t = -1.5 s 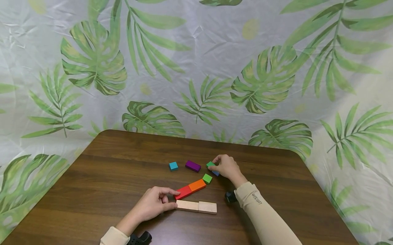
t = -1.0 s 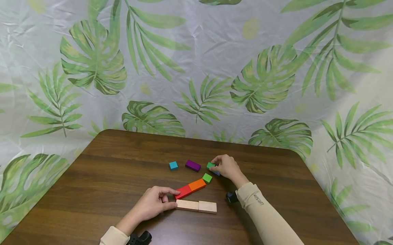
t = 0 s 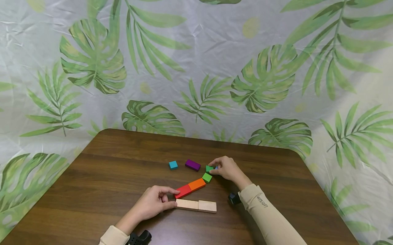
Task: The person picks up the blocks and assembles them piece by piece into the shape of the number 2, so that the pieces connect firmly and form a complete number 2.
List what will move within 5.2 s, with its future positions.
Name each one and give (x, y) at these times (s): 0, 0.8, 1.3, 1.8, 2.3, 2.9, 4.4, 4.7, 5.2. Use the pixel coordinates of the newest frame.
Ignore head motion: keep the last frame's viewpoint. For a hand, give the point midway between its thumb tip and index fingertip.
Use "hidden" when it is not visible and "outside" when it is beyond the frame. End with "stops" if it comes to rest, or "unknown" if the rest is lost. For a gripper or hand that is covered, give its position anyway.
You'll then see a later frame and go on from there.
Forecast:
right hand: (212, 168) (210, 169) (210, 169) (210, 170) (210, 169) (213, 167) (222, 171) (222, 169) (220, 165)

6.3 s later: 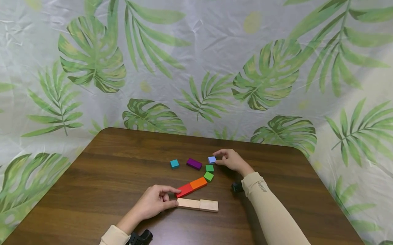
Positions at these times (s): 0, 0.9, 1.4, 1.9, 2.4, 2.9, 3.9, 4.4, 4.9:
right hand: (217, 158) (213, 158) (211, 159) (211, 159) (211, 159) (208, 158) (198, 163) stops

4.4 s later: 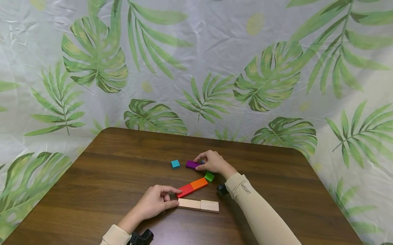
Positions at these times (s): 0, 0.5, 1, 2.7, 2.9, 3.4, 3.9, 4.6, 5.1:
right hand: (197, 165) (196, 166) (197, 165) (200, 158) (200, 158) (201, 158) (200, 158) (199, 157) (188, 158)

